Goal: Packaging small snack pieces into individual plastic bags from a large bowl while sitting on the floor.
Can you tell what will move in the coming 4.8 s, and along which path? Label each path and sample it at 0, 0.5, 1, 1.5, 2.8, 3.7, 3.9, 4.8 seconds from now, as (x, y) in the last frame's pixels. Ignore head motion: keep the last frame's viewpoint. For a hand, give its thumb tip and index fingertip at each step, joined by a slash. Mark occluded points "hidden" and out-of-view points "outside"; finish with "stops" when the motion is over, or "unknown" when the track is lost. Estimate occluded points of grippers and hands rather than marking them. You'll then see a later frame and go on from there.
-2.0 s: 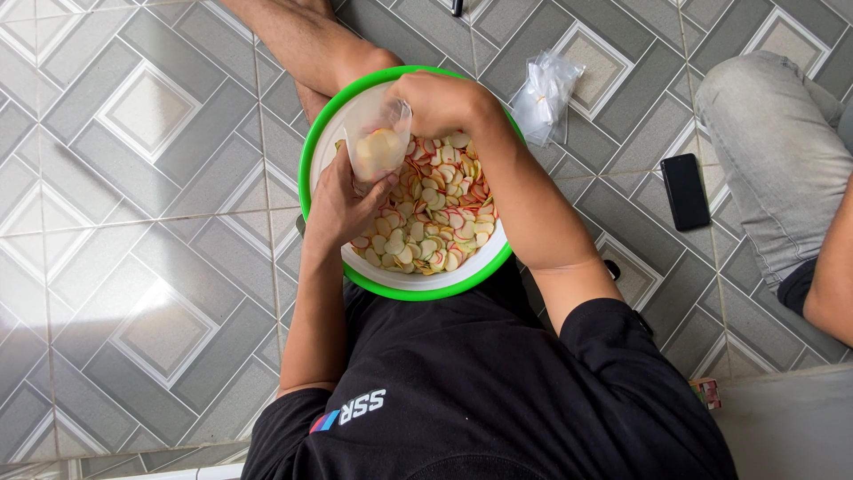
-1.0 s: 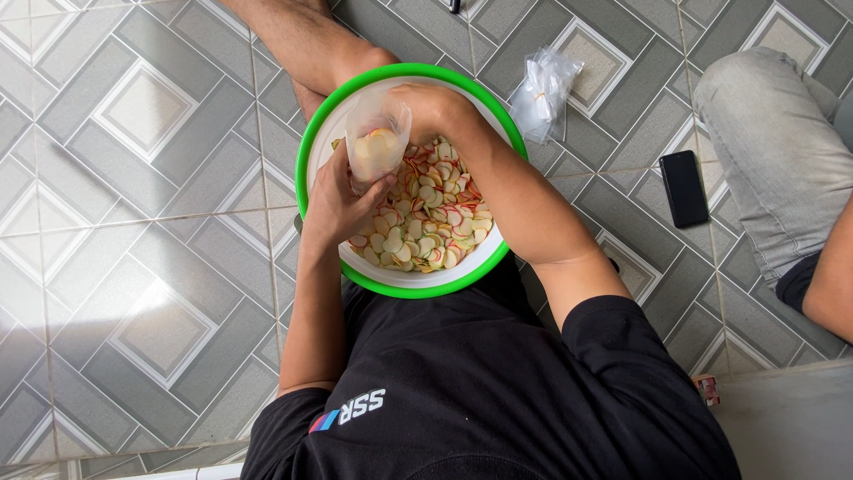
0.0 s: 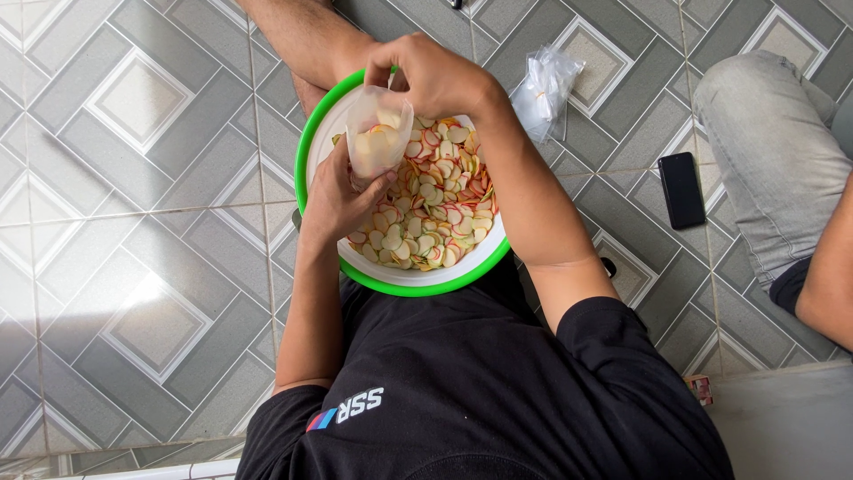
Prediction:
handful of round snack chips: (389, 115) (393, 85) (377, 80) (373, 109) hidden hidden hidden hidden
right hand: (383, 103)/(373, 93) (389, 89)/(383, 82) (378, 67)/(387, 48) (375, 106)/(379, 92) (426, 149)/(394, 131) (387, 135)/(387, 126) (396, 135)/(388, 130) (392, 131)/(390, 128)

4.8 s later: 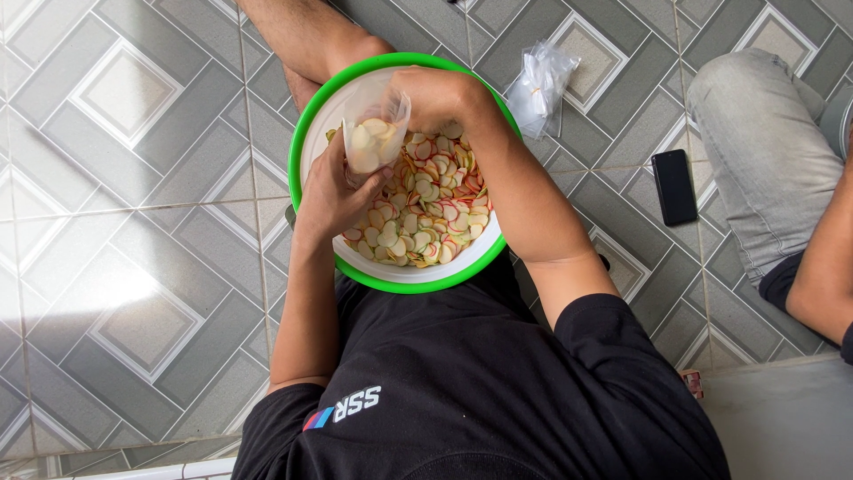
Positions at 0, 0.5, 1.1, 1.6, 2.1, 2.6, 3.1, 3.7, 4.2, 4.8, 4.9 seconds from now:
handful of round snack chips: hidden hidden (390, 90) (383, 72) (390, 70) (383, 81) (376, 84) (376, 95) (375, 105) hidden hidden
right hand: (388, 125)/(385, 122) (388, 128)/(382, 121) (382, 110)/(386, 104) (361, 82)/(359, 78) (359, 102)/(357, 86) (352, 114)/(354, 98) (390, 85)/(351, 95) (398, 75)/(359, 88) (386, 97)/(360, 85) (386, 117)/(386, 105) (393, 134)/(374, 120)

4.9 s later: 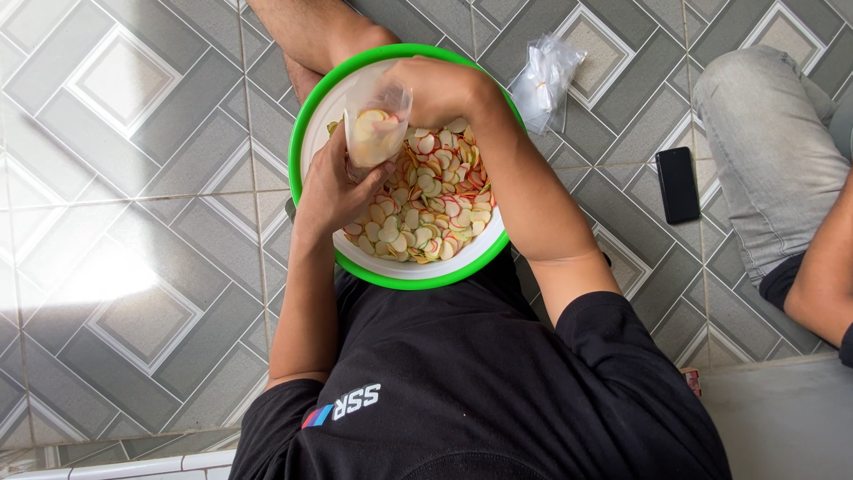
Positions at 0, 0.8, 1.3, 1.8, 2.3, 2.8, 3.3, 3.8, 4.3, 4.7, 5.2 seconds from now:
handful of round snack chips: hidden hidden hidden hidden hidden (389, 95) (387, 62) (392, 84) hidden hidden hidden
right hand: (394, 124)/(375, 110) (418, 139)/(384, 127) (424, 142)/(389, 129) (393, 131)/(395, 123) (396, 122)/(402, 114) (398, 94)/(400, 92) (407, 59)/(395, 52) (396, 78)/(382, 87) (394, 88)/(369, 80) (389, 61)/(366, 60) (393, 108)/(385, 94)

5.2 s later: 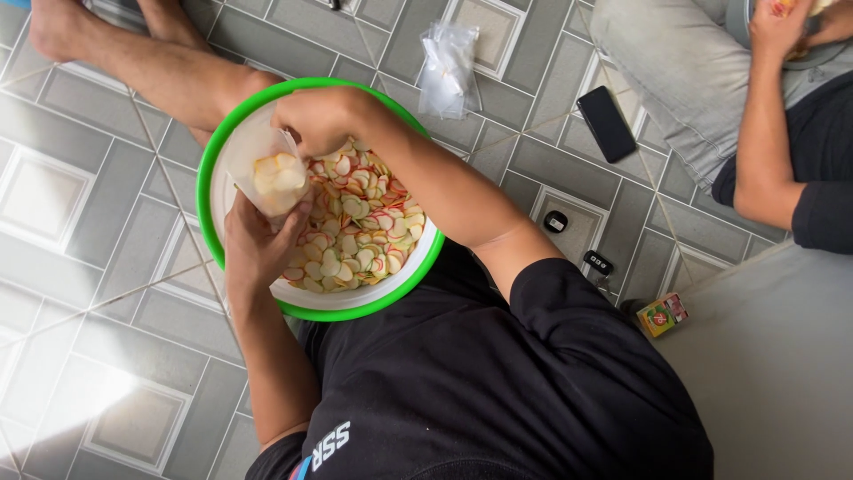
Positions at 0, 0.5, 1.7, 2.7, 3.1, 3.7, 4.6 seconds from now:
right hand: (308, 154)/(296, 144) (310, 181)/(281, 168) (321, 187)/(287, 165) (329, 193)/(292, 177) (316, 184)/(294, 175) (346, 170)/(330, 167) (302, 161)/(302, 149)

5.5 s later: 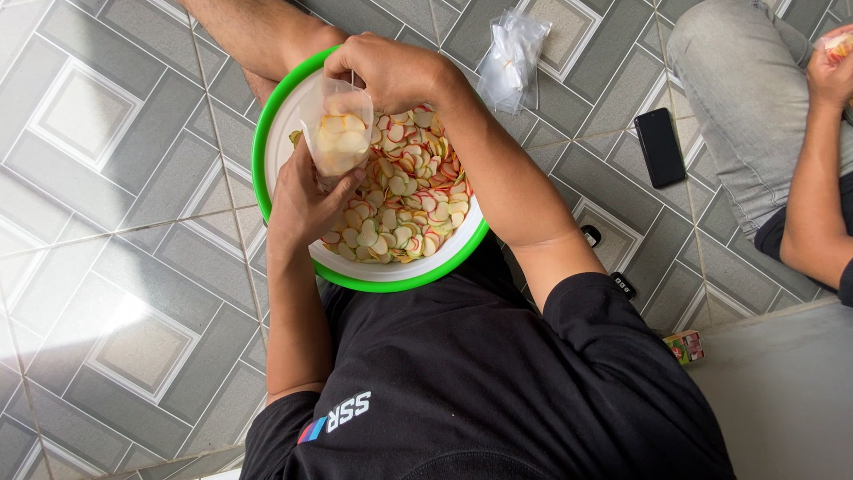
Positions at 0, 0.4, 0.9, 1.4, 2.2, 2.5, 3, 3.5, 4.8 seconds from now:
handful of round snack chips: hidden hidden (300, 50) (325, 86) (326, 90) hidden hidden hidden hidden
right hand: (341, 108)/(343, 96) (336, 105)/(335, 95) (304, 56)/(294, 26) (331, 88)/(324, 65) (324, 103)/(332, 82) (314, 67)/(323, 67) (346, 78)/(349, 71) (372, 122)/(360, 119) (388, 148)/(360, 134)

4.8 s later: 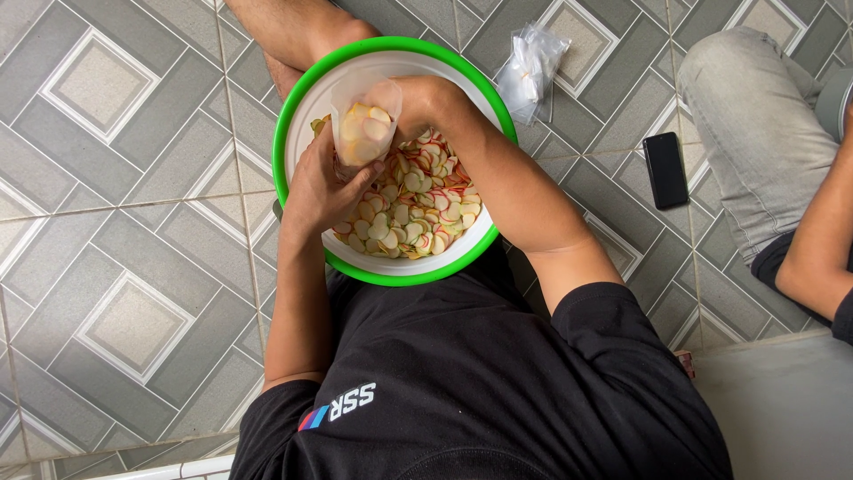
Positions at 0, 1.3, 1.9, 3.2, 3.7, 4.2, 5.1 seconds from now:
right hand: (398, 145)/(371, 129) (415, 133)/(400, 127) (406, 120)/(400, 119) (353, 43)/(347, 53) (367, 102)/(358, 81) (386, 138)/(375, 123) (421, 136)/(396, 125)

